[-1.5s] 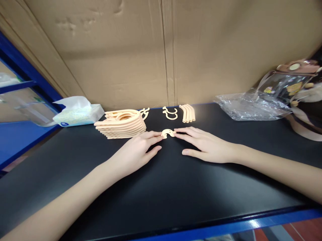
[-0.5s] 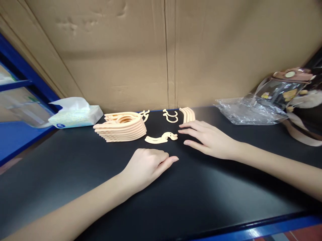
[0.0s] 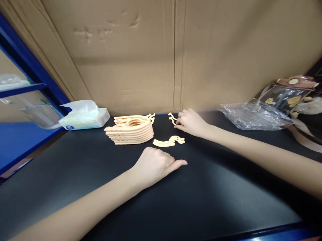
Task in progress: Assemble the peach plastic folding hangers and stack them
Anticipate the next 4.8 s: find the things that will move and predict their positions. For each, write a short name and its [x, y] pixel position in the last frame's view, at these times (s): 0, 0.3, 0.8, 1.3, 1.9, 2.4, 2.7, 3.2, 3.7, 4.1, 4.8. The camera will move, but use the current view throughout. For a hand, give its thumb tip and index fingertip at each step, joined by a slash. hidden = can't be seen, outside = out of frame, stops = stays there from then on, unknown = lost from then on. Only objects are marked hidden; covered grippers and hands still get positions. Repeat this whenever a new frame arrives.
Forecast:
peach plastic hanger hook: [174, 122] [171, 124] [198, 141] [202, 142] [199, 142] [201, 145] stops
long peach hanger arm: [200, 119] [200, 119] [200, 119] [200, 119] [200, 119] [200, 119] [203, 119] [208, 119] [207, 112] [188, 158] [188, 161]
long peach hanger arm: [198, 120] [198, 120] [198, 120] [198, 120] [198, 120] [198, 120] [200, 119] [207, 120] [207, 113] [189, 154] [189, 157]
left hand: [185, 162]/[164, 170] [180, 160]/[163, 172] [179, 157]/[175, 159] [183, 159]/[176, 145] [182, 159]/[175, 143] [187, 170]/[189, 157] unknown
right hand: [175, 125]/[179, 126] [177, 125]/[177, 127] [206, 143]/[206, 147] [207, 143]/[210, 147] [200, 146]/[206, 147] [205, 131]/[201, 127] [205, 129]/[204, 127] [212, 125]/[217, 125] [220, 121]/[224, 120] [206, 157]/[213, 162] [206, 162]/[207, 163]

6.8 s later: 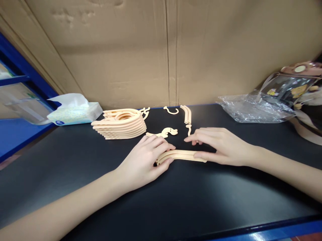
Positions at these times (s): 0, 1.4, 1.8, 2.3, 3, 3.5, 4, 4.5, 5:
peach plastic hanger hook: [190, 133] [190, 132] [192, 122] [189, 127] [185, 117] stops
long peach hanger arm: [180, 157] [186, 162] [166, 156] [159, 138] [161, 141] [166, 140] [166, 139] [163, 137] [162, 138]
left hand: [172, 159]/[176, 152] [175, 161]/[170, 161] [164, 136]/[166, 144] [169, 145]/[167, 153] [173, 143]/[170, 150] [177, 142]/[172, 149] [178, 141]/[175, 143] [176, 139]/[178, 135] [175, 141]/[176, 137]
right hand: [195, 155]/[187, 143] [196, 131]/[196, 133] [195, 131]/[198, 138] [192, 139]/[196, 143] [188, 128]/[189, 128] [188, 126]/[183, 117] [189, 125]/[184, 117] [187, 124]/[183, 118] [186, 125]/[184, 120]

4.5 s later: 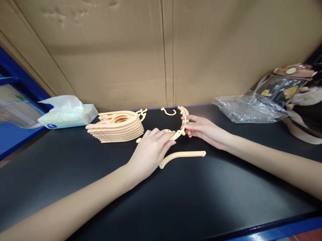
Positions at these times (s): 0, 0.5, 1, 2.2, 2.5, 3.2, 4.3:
peach plastic hanger hook: [185, 120] [185, 121] [185, 120] [184, 118] [185, 118] [186, 119] [157, 122]
long peach hanger arm: [161, 139] [160, 141] [160, 140] [160, 141] [161, 141] [158, 142] [144, 166]
long peach hanger arm: [182, 154] [182, 154] [182, 154] [182, 154] [182, 154] [182, 154] [175, 152]
left hand: [175, 142]/[176, 138] [173, 143]/[174, 139] [173, 143]/[173, 141] [173, 143]/[173, 141] [173, 144]/[172, 142] [174, 145]/[175, 140] [163, 139]/[167, 140]
right hand: [185, 126]/[181, 120] [183, 128]/[181, 122] [183, 128]/[183, 122] [182, 128]/[184, 119] [183, 128]/[184, 118] [183, 133]/[187, 121] [183, 148]/[175, 153]

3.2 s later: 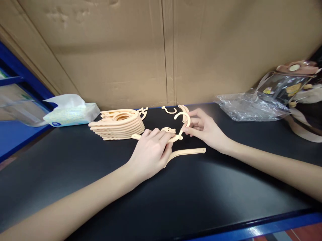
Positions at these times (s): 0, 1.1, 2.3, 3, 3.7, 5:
peach plastic hanger hook: [186, 116] [157, 120] [164, 125] [163, 124] [166, 124] [170, 133]
long peach hanger arm: [158, 139] [144, 162] [145, 166] [145, 167] [150, 161] [153, 153]
long peach hanger arm: [184, 152] [175, 149] [178, 146] [175, 149] [176, 151] [184, 141]
left hand: [173, 142]/[174, 138] [163, 136]/[167, 137] [168, 141]/[173, 140] [168, 143]/[172, 142] [168, 142]/[169, 152] [175, 153]/[160, 157]
right hand: [183, 130]/[187, 119] [182, 145]/[175, 150] [177, 149]/[176, 145] [178, 154]/[177, 148] [176, 154]/[182, 153] [173, 152]/[182, 139]

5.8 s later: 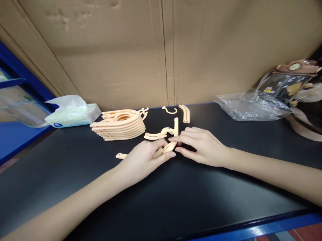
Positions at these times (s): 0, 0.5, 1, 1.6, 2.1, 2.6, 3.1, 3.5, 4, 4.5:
peach plastic hanger hook: [170, 131] [172, 132] [171, 139] [168, 145] [175, 143] [189, 136] hidden hidden hidden hidden
long peach hanger arm: [156, 155] [164, 156] [169, 152] [165, 152] [175, 153] [189, 142] [179, 143] [183, 144] [176, 143] [173, 163]
long peach hanger arm: [176, 133] [179, 130] [176, 135] [171, 139] [174, 141] [187, 133] [180, 137] [181, 140] hidden hidden
left hand: [175, 153]/[167, 157] [171, 160]/[173, 150] [168, 154]/[170, 148] [171, 156]/[172, 139] [171, 157]/[172, 143] [165, 147]/[170, 135] [166, 146]/[170, 138] [166, 145]/[168, 144] [161, 144]/[167, 139] [165, 143]/[171, 140]
right hand: [178, 149]/[172, 143] [180, 142]/[184, 142] [185, 142]/[180, 145] [181, 146]/[177, 149] [188, 139]/[180, 140] [195, 129]/[191, 132] [183, 144]/[185, 143] [183, 144]/[185, 142] [183, 144]/[179, 143] [178, 166]/[172, 159]

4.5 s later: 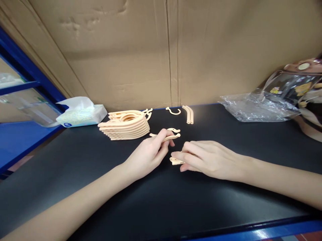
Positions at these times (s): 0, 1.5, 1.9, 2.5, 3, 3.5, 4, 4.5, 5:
peach plastic hanger hook: hidden [186, 143] [183, 139] [187, 136] [184, 131] [185, 128] [185, 128] [185, 131] [185, 133]
long peach hanger arm: [178, 162] [187, 160] [181, 156] [180, 154] [180, 150] [180, 145] [180, 147] [180, 149] [180, 150]
long peach hanger arm: hidden [188, 140] [185, 134] [191, 129] [188, 125] [188, 124] [187, 123] [187, 126] [188, 128]
small peach hanger end clip: [168, 138] [168, 137] [166, 135] [164, 134] [162, 132] [168, 139] [171, 144] [169, 150] [169, 152]
left hand: [170, 143]/[175, 140] [169, 142]/[174, 139] [167, 139]/[172, 136] [165, 138]/[170, 135] [161, 137]/[166, 133] [169, 139]/[167, 149] [173, 146]/[166, 155] [175, 153]/[164, 157] [173, 153]/[164, 156]
right hand: [183, 165]/[177, 159] [184, 163]/[183, 156] [183, 158]/[182, 155] [182, 156]/[181, 149] [182, 152]/[186, 151] [182, 147]/[183, 149] [182, 149]/[183, 150] [183, 151]/[181, 151] [182, 152]/[179, 150]

